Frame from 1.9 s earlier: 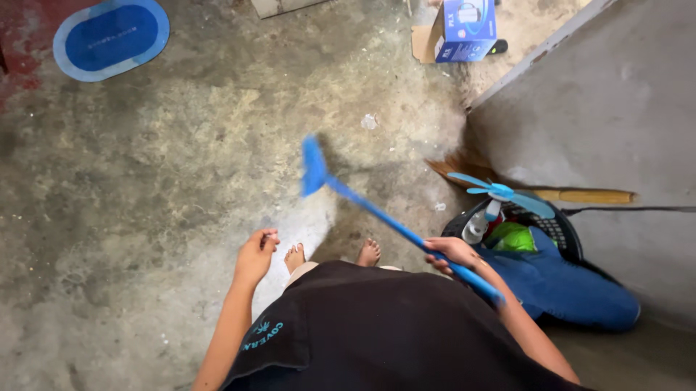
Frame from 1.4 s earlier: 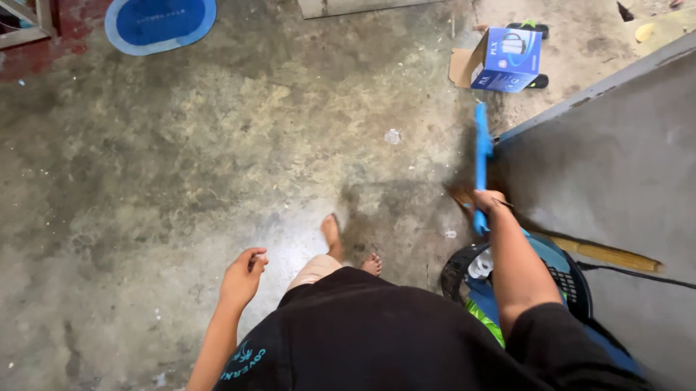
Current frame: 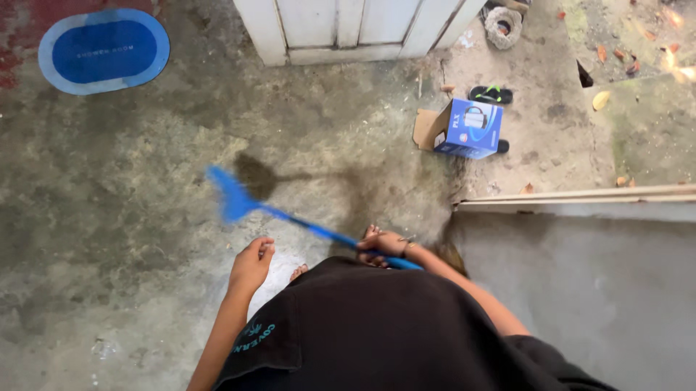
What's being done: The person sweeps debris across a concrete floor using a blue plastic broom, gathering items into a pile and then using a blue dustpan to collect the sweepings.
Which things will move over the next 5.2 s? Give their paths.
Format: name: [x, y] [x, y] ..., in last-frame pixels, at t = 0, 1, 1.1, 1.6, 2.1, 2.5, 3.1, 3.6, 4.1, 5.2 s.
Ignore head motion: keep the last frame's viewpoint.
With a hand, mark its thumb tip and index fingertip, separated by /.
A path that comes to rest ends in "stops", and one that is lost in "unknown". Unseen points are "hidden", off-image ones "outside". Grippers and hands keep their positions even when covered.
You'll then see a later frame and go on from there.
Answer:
blue plastic broom: [299, 223] [482, 122] [455, 125] [342, 138] [445, 178] [402, 169] [399, 204] [314, 209] [430, 170] [456, 203]
left hand: [273, 246]/[271, 239] [282, 177]/[280, 173] [281, 169]/[278, 166] [294, 150]/[292, 147] [311, 173]/[309, 170] [341, 191]/[337, 186] [336, 212]/[331, 203] [333, 217]/[332, 193] [295, 259]/[286, 244] [288, 272]/[282, 259]
right hand: [363, 243]/[365, 250] [475, 161]/[477, 167] [455, 168]/[459, 169] [419, 189]/[414, 190] [463, 206]/[465, 208] [474, 201]/[467, 205] [426, 217]/[432, 221] [345, 213]/[350, 221] [429, 182]/[433, 185] [433, 218]/[437, 218]

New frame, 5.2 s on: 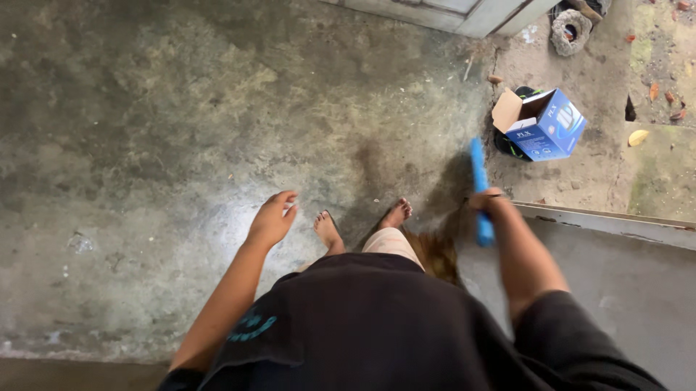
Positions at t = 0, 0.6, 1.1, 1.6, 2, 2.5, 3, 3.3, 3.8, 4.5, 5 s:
blue plastic broom: [480, 187] [407, 150] [582, 61] [552, 63] [560, 58] [443, 41] outside outside [453, 14] outside [262, 28]
blue cardboard kettle box: [545, 125] [545, 125] [545, 125] [598, 54] stops
left hand: [296, 207]/[293, 193] [262, 204]/[256, 195] [306, 152]/[300, 146] [345, 123]/[337, 121] [359, 112]/[350, 109] [324, 114]/[316, 112] [292, 94]/[285, 94] [272, 72]/[267, 70] [263, 84]/[257, 85] [244, 97]/[238, 98] [226, 64]/[219, 63]
right hand: [452, 197]/[455, 198] [433, 176]/[431, 174] [566, 85]/[569, 92] [572, 80]/[565, 83] [553, 78]/[551, 83] [482, 52]/[472, 56] [462, 22]/[469, 27] [370, 18]/[375, 21] [447, 21]/[453, 28] outside [292, 32]/[298, 33]

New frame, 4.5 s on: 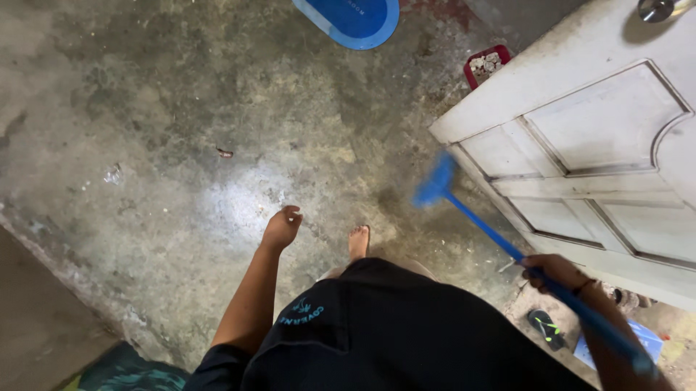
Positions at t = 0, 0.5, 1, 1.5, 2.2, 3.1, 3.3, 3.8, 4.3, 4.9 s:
blue plastic broom: [502, 242] [353, 181] [445, 151] [448, 137] [367, 165] [387, 358] [390, 377] outside outside [450, 373]
white panelled door: [587, 163] [587, 163] [587, 163] outside outside outside outside outside outside outside
left hand: [300, 217]/[297, 210] [304, 196]/[301, 187] [545, 18]/outside outside [522, 168]/[533, 147] outside outside outside outside [458, 219]/[461, 208]
right hand: [517, 259]/[515, 269] [373, 201]/[377, 204] [462, 179]/[456, 177] [448, 156]/[444, 158] [362, 185]/[358, 188] [357, 367]/[351, 361] [355, 387]/[354, 380] outside outside [425, 375]/[424, 372]

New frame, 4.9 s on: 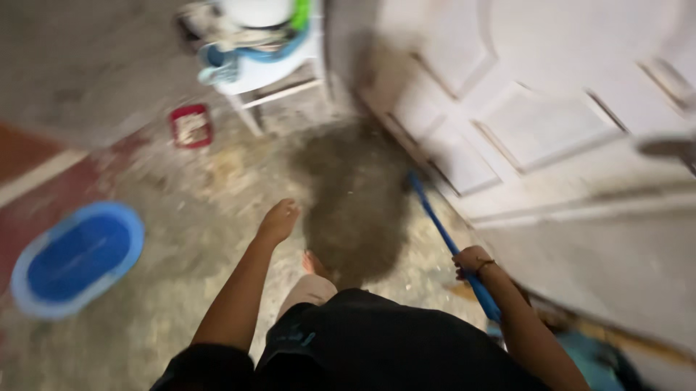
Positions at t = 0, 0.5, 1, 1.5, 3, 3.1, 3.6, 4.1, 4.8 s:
blue plastic broom: [446, 237] [387, 175] [331, 174] [414, 100] [365, 108] [341, 127] [346, 146] [331, 114] [327, 122]
left hand: [300, 210]/[293, 202] [253, 273]/[247, 270] [311, 272]/[301, 273] [333, 257]/[323, 258] [347, 289]/[338, 294] [347, 286]/[338, 290] [301, 264]/[292, 267] [287, 233]/[278, 234] [319, 219]/[311, 215]
right hand: [445, 262]/[444, 260] [376, 194]/[379, 196] [365, 174]/[367, 179] [412, 115]/[415, 118] [369, 126]/[377, 126] [349, 145]/[356, 144] [373, 140]/[379, 143] [338, 137]/[340, 136] [331, 152]/[335, 144]

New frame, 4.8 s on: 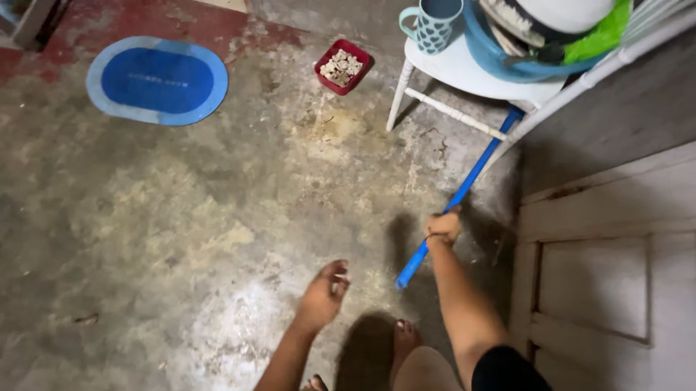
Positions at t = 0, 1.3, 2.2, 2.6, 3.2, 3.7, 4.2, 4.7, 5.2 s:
blue plastic broom: [468, 182] [460, 174] [454, 161] [442, 283] [376, 311] [467, 314] [341, 295] [614, 336] [306, 355]
left hand: [345, 278]/[344, 262] [332, 322]/[329, 309] [333, 346]/[329, 331] [342, 345]/[338, 329] outside/[282, 378] outside/[260, 378] outside/[296, 377] [326, 363]/[313, 343] [312, 370]/[293, 349]
right hand: [438, 215]/[450, 211] [453, 202]/[461, 194] [441, 200]/[444, 195] [457, 334]/[455, 316] [376, 334]/[395, 364] outside [429, 326]/[441, 345] [606, 388]/outside [413, 362]/[415, 368]

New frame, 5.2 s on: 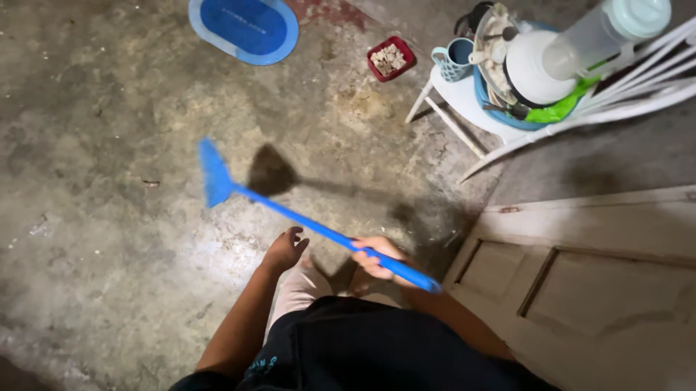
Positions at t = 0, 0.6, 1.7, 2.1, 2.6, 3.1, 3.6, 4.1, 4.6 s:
blue plastic broom: [310, 224] [359, 121] [308, 57] [316, 5] outside [358, 7] outside [360, 46] [389, 19]
left hand: [306, 241]/[299, 231] [288, 189]/[281, 183] [332, 76]/[330, 59] outside outside [379, 5]/[375, 10] [345, 56]/[336, 43] [281, 131]/[270, 125] [270, 141]/[260, 136]
right hand: [358, 244]/[358, 248] [354, 138]/[354, 141] [357, 46]/[359, 59] outside outside outside [434, 8]/[431, 12] [380, 55]/[381, 60] [387, 47]/[388, 49]

